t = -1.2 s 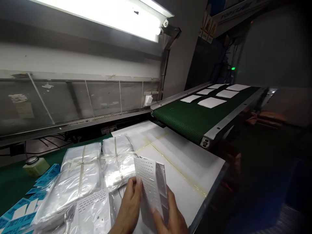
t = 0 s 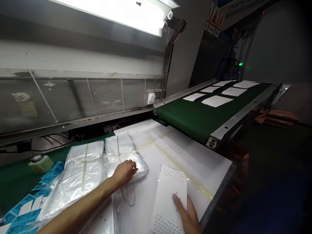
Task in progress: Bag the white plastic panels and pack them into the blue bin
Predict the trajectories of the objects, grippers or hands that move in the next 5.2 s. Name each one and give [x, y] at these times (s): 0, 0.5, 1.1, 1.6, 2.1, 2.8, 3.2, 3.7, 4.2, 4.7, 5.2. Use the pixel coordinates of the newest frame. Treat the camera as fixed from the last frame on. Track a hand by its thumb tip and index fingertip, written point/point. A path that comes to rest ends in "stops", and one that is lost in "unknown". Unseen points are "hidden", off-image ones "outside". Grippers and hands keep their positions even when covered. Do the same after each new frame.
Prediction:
white slotted plastic panel: [170, 201] [169, 199] [170, 202] [171, 200] [164, 192] outside [154, 231] [169, 205] [169, 206] [165, 201] [154, 190]
clear plastic bag: hidden hidden [130, 171] [135, 178] [152, 200] [161, 195] [162, 187] [169, 193] [169, 186] [166, 202] [155, 198]
left hand: [137, 168]/[135, 171] [133, 163]/[134, 167] [132, 159]/[133, 161] [145, 165]/[146, 169] [152, 186]/[148, 193] [153, 168]/[156, 167] [143, 168]/[147, 163] [150, 192]/[153, 182] [156, 209]/[163, 197] [161, 205]/[165, 187] [151, 177]/[151, 176]
right hand: [178, 192]/[177, 188] [178, 192]/[179, 187] [179, 195]/[190, 185] [172, 199]/[169, 192] [166, 195]/[159, 190] outside/[169, 232] [169, 216]/[171, 195] [177, 202]/[185, 183] [181, 223]/[184, 200] [163, 221]/[164, 205] [168, 212]/[176, 197]

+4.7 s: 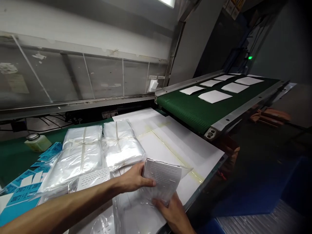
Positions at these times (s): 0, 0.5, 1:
white slotted plastic panel: [161, 181] [151, 172] [148, 167]
clear plastic bag: [162, 183] [151, 179] [148, 174]
left hand: [158, 184]/[162, 170] [149, 160]/[149, 160] [139, 163]/[142, 158]
right hand: [157, 198]/[159, 185] [164, 190]/[171, 179] [162, 187]/[169, 174]

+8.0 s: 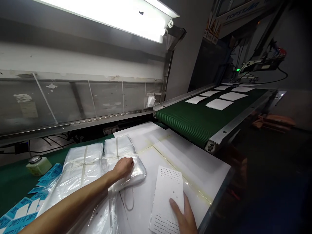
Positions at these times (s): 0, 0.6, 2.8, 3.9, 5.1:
white slotted plastic panel: [168, 200] [167, 201] [166, 204] [164, 210] [164, 208]
clear plastic bag: [126, 172] [118, 168] [164, 187] [166, 191] [164, 191]
left hand: [135, 165]/[132, 166] [126, 148]/[127, 154] [157, 205]/[162, 184] [161, 217]/[164, 198] [144, 207]/[144, 209]
right hand: [175, 195]/[177, 188] [176, 198]/[171, 192] [176, 216]/[175, 193] [184, 218]/[181, 220] [174, 204]/[179, 187]

